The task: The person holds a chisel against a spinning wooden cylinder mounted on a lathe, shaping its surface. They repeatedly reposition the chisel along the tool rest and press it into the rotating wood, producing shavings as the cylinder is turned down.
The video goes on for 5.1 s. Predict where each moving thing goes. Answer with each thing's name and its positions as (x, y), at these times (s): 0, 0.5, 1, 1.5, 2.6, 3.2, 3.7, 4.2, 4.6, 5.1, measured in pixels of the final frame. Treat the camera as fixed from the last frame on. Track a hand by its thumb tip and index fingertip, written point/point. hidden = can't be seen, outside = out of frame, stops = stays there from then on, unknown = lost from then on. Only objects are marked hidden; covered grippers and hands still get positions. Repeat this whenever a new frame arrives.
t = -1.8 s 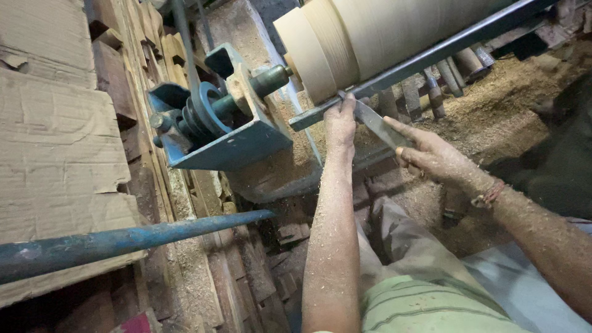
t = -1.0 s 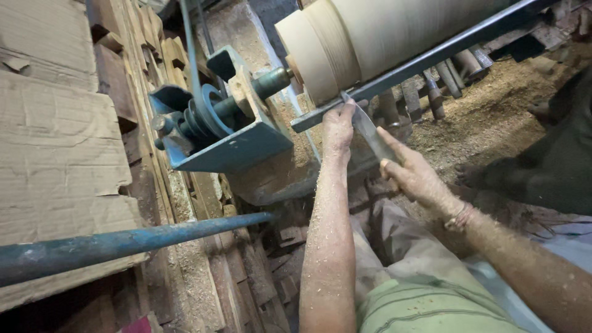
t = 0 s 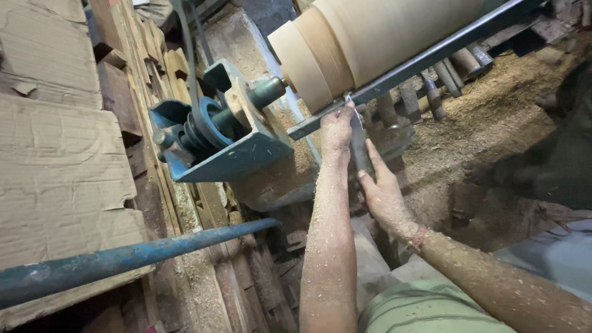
flat steel turning chisel: (361, 153) (377, 148) (375, 148) (363, 149) (382, 145) (366, 148) (374, 145) (387, 137) (391, 130) (411, 211)
left hand: (351, 103)/(361, 109) (355, 105)/(368, 107) (356, 105)/(368, 103) (358, 101)/(368, 106) (360, 101)/(370, 104) (360, 99)/(369, 105) (358, 101)/(368, 104) (355, 101)/(367, 104) (351, 100)/(365, 102) (364, 264)/(363, 265)
right hand: (359, 176)/(369, 140) (382, 170)/(381, 133) (379, 172)/(379, 135) (359, 172)/(370, 137) (386, 168)/(389, 133) (363, 171)/(374, 134) (376, 172)/(381, 134) (399, 159)/(389, 124) (404, 150)/(387, 116) (431, 235)/(417, 201)

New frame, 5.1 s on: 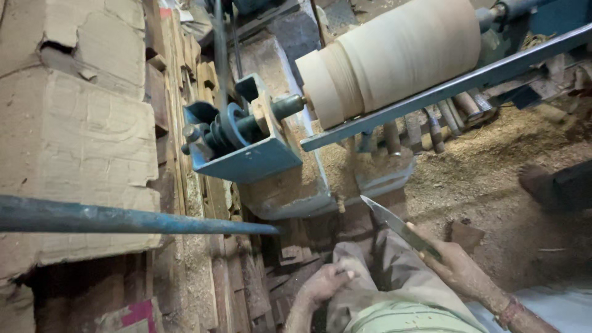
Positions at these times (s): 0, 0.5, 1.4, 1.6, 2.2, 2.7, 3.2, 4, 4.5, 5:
flat steel turning chisel: (403, 230) (400, 219) (386, 202) (387, 182) (377, 169) (386, 162) (376, 166) (371, 172) (388, 162) (369, 170)
left hand: (354, 278)/(353, 280) (378, 244)/(370, 240) (365, 176)/(372, 180) (374, 152)/(382, 154) (357, 129)/(369, 131) (357, 129)/(368, 129) (358, 130)/(369, 132) (363, 123)/(372, 128) (365, 127)/(376, 126) (366, 127)/(375, 131)
right hand: (419, 255)/(410, 221) (419, 246)/(413, 222) (401, 229)/(397, 199) (396, 216)/(397, 183) (380, 188)/(381, 157) (395, 181)/(387, 149) (382, 189)/(384, 157) (367, 192)/(377, 161) (393, 183)/(391, 153) (365, 190)/(376, 160)

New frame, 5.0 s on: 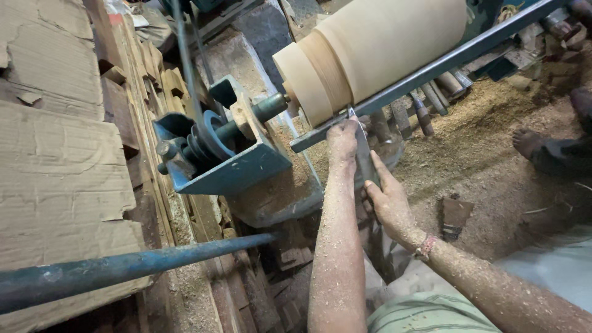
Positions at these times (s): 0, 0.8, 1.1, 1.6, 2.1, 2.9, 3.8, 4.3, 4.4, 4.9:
flat steel turning chisel: (365, 164) (373, 158) (389, 149) (395, 200) (370, 167) (382, 149) (363, 164) (379, 153) (380, 150) (363, 166)
left hand: (354, 118)/(365, 122) (357, 116)/(366, 119) (358, 114)/(370, 116) (369, 174)/(377, 174) (354, 124)/(363, 126) (349, 119)/(359, 119) (345, 121)/(357, 124) (344, 119)/(357, 119) (344, 119)/(357, 119) (348, 118)/(359, 124)
right hand: (366, 186)/(372, 152) (377, 183)/(380, 150) (401, 170)/(394, 138) (403, 226)/(398, 193) (375, 193)/(378, 158) (397, 171)/(386, 138) (366, 187)/(369, 152) (393, 174)/(381, 139) (396, 171)/(382, 138) (364, 187)/(370, 151)

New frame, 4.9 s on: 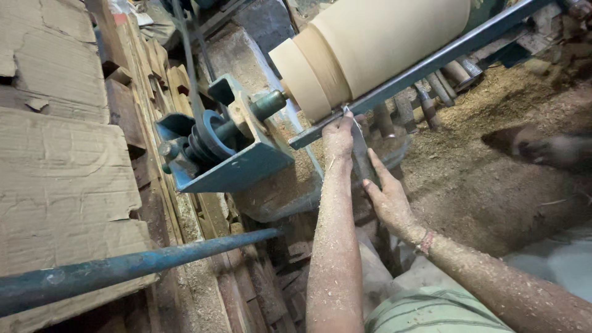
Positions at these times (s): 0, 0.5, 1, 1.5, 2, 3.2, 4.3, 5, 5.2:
flat steel turning chisel: (364, 162) (366, 159) (375, 152) (364, 157) (380, 148) (366, 157) (383, 144) (353, 159) (361, 151)
left hand: (349, 113)/(361, 119) (353, 111)/(364, 120) (357, 112)/(368, 113) (356, 108)/(366, 113) (357, 110)/(368, 111) (357, 111)/(367, 115) (350, 117)/(360, 116) (338, 122)/(342, 124) (329, 118)/(337, 119)
right hand: (364, 184)/(370, 147) (366, 184)/(374, 149) (381, 179)/(382, 144) (362, 179)/(371, 144) (388, 175)/(387, 139) (365, 181)/(372, 146) (399, 167)/(387, 133) (369, 179)/(370, 146) (386, 173)/(375, 139)

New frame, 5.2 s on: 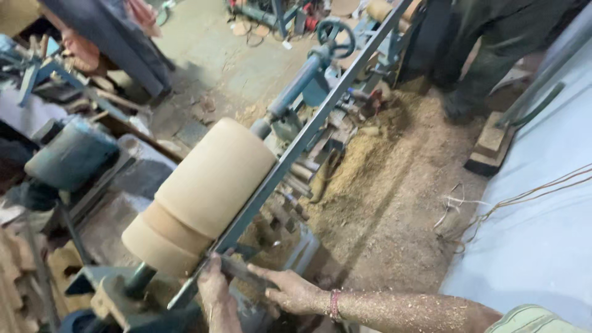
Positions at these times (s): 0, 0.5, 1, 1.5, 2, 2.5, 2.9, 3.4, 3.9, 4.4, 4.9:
flat steel turning chisel: (249, 276) (270, 279) (278, 312) (289, 305) (300, 297) (253, 278) (255, 268) (255, 260) (255, 255) (255, 271) (251, 281)
left hand: (214, 255)/(223, 251) (240, 247)/(253, 247) (265, 266)/(275, 268) (287, 234)/(295, 238) (268, 291)/(272, 285) (230, 249)/(240, 248) (225, 249)/(238, 244) (224, 249)/(233, 243) (223, 247)/(234, 247) (225, 251)/(235, 246) (227, 246)/(234, 242)
right hand: (270, 293)/(251, 265) (292, 296)/(266, 271) outside/(244, 305) (326, 292)/(316, 269) (323, 313)/(317, 296) (261, 303)/(250, 267) (269, 289)/(250, 257) (269, 277)/(247, 252) (268, 269)/(242, 246) (268, 287)/(249, 256) (260, 303)/(250, 265)

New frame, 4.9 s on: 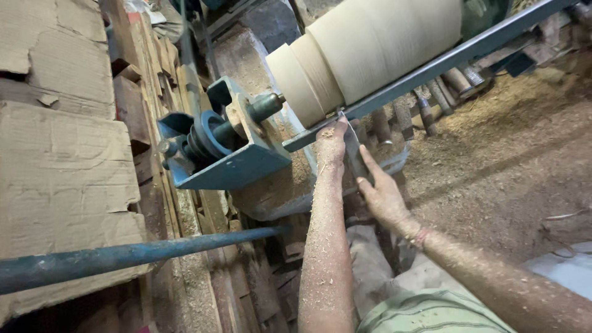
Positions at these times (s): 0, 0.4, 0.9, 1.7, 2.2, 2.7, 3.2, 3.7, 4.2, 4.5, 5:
flat steel turning chisel: (355, 161) (369, 149) (372, 143) (362, 158) (355, 162) (363, 158) (380, 143) (360, 160) (359, 159) (372, 151) (374, 148)
left hand: (344, 119)/(351, 119) (344, 119)/(349, 118) (343, 118)/(352, 123) (349, 119)/(360, 121) (351, 115)/(359, 124) (355, 113)/(362, 114) (353, 112)/(362, 115) (353, 113)/(360, 119) (353, 114)/(364, 120) (353, 114)/(364, 116) (350, 115)/(359, 114)
right hand: (360, 183)/(365, 146) (380, 170)/(370, 134) (385, 163)/(370, 129) (364, 179)/(363, 141) (347, 179)/(358, 144) (358, 178)/(364, 142) (389, 167)/(380, 132) (355, 181)/(363, 146) (354, 179)/(363, 142) (377, 175)/(374, 138) (381, 170)/(376, 134)

